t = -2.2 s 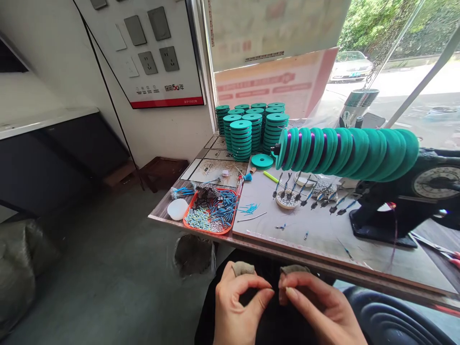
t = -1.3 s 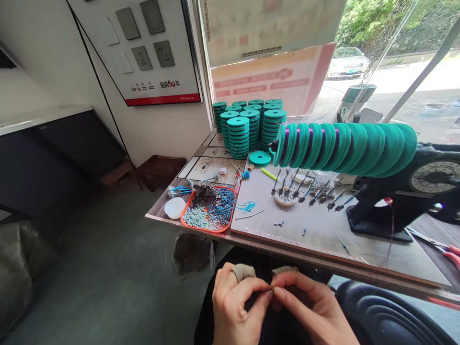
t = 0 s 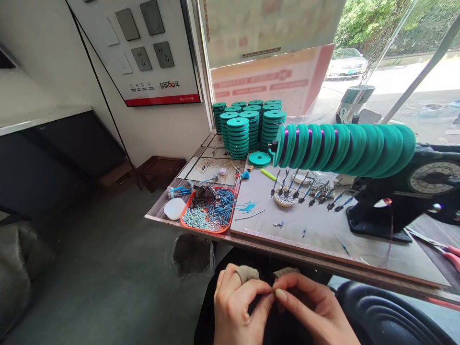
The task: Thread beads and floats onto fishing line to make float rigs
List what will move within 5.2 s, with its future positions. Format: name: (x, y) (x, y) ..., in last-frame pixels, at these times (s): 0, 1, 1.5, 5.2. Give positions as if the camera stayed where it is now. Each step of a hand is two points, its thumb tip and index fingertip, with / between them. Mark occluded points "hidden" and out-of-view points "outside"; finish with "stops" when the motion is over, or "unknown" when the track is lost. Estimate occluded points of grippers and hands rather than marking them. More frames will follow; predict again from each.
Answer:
thin fishing line: (274, 291) (241, 262) (248, 279) (257, 269)
left hand: (266, 290)/(269, 294) (242, 261)/(242, 265) (239, 272)/(238, 272) (246, 254)/(247, 245)
right hand: (276, 294)/(274, 296) (289, 219)/(279, 225) (268, 283)/(262, 300) (280, 281)/(272, 282)

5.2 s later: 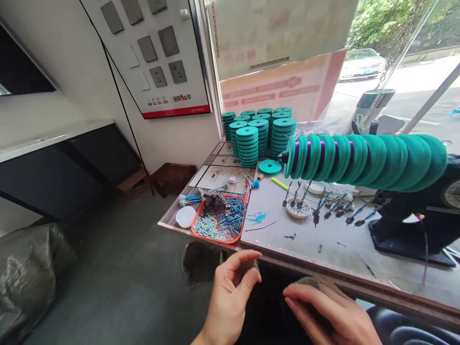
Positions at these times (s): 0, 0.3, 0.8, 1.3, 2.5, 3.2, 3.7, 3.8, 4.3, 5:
thin fishing line: (272, 284) (278, 305) (279, 308) (280, 312) (276, 313) (273, 311) (273, 300) (273, 298) (278, 294) (260, 290)
left hand: (260, 267)/(260, 257) (273, 299)/(273, 291) (273, 305)/(276, 310) (275, 309)/(277, 311) (268, 308)/(276, 311) (266, 307)/(274, 311) (266, 295)/(271, 300) (266, 292)/(272, 299) (272, 287)/(274, 298) (252, 287)/(254, 297)
right hand: (296, 299)/(288, 300) (297, 313)/(285, 310) (295, 312)/(283, 314) (292, 311)/(285, 321) (288, 307)/(281, 321) (288, 307)/(275, 305) (285, 294)/(275, 302) (284, 294)/(272, 288) (284, 287)/(281, 300) (271, 284)/(266, 295)

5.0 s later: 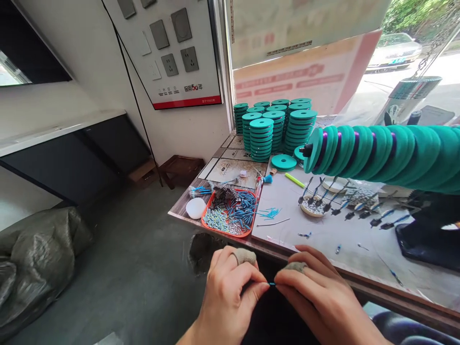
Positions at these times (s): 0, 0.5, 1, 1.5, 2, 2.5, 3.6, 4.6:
thin fishing line: (272, 285) (268, 268) (269, 262) (270, 270) (271, 270) (276, 272) (282, 244) (297, 247)
small blue rig tube: (272, 285) (275, 268) (281, 270) (277, 275) (279, 275) (276, 272) hidden hidden
small pale blue swivel bead: hidden hidden (255, 249) (260, 265) (261, 265) (274, 270) hidden hidden
left hand: (263, 280)/(265, 290) (239, 225)/(240, 229) (260, 250)/(254, 244) (263, 263)/(252, 245) (265, 264)/(253, 246) (268, 272)/(264, 256) (266, 272)/(274, 240) (261, 266)/(272, 236)
right hand: (284, 279)/(278, 290) (284, 266)/(280, 270) (289, 274)/(287, 278) (290, 278)/(284, 284) (292, 278)/(286, 284) (289, 275)/(281, 281) (294, 243)/(293, 253) (334, 249)/(324, 256)

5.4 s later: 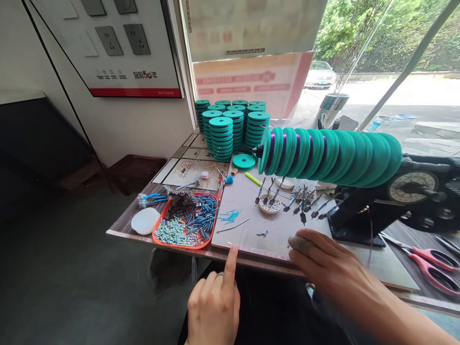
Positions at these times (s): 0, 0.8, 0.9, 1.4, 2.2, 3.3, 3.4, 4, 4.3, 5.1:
thin fishing line: (262, 253) (262, 252) (262, 252) (273, 270) (267, 266) (270, 273) (267, 271) (274, 284) (273, 283) (286, 284)
left hand: (223, 280)/(234, 245) (225, 279)/(236, 245) (223, 278)/(234, 244) (268, 287)/(266, 275) (259, 259)/(261, 262) (269, 279)/(269, 267) (269, 282)/(270, 270) (280, 293)/(272, 293) (276, 294)/(271, 290) (266, 295)/(261, 292)
right hand: (308, 254)/(288, 259) (305, 254)/(287, 258) (305, 255)/(287, 258) (282, 270)/(278, 279) (275, 258)/(272, 267) (273, 266)/(274, 280) (273, 267)/(275, 283) (276, 272)/(281, 293) (276, 270)/(279, 291) (315, 293)/(302, 290)

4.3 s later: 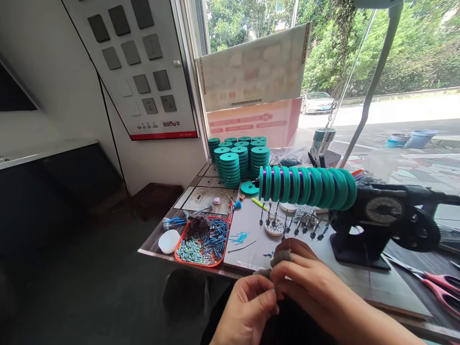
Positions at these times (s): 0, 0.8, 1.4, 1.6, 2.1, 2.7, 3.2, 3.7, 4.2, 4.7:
thin fishing line: (275, 288) (288, 293) (312, 324) (307, 327) (301, 292) (285, 285) (292, 300) (289, 297) (294, 303) (296, 302)
small pale blue swivel bead: hidden (271, 291) (288, 304) (293, 302) (290, 305) (276, 286) (290, 307) (289, 304) (292, 309) (301, 318)
left hand: (275, 293)/(274, 295) (270, 298)/(268, 300) (290, 308)/(287, 310) (293, 304)/(292, 306) (293, 308)/(288, 311) (277, 286)/(282, 296) (292, 311)/(297, 315) (298, 311)/(292, 306) (300, 317)/(292, 312) (299, 316)/(306, 324)
right hand: (277, 278)/(282, 298) (312, 301)/(304, 301) outside/(333, 340) outside/(307, 322) outside/(260, 336) (288, 289)/(279, 265) (295, 291)/(282, 276) (298, 301)/(291, 287) (302, 297)/(292, 279) (302, 290)/(308, 298)

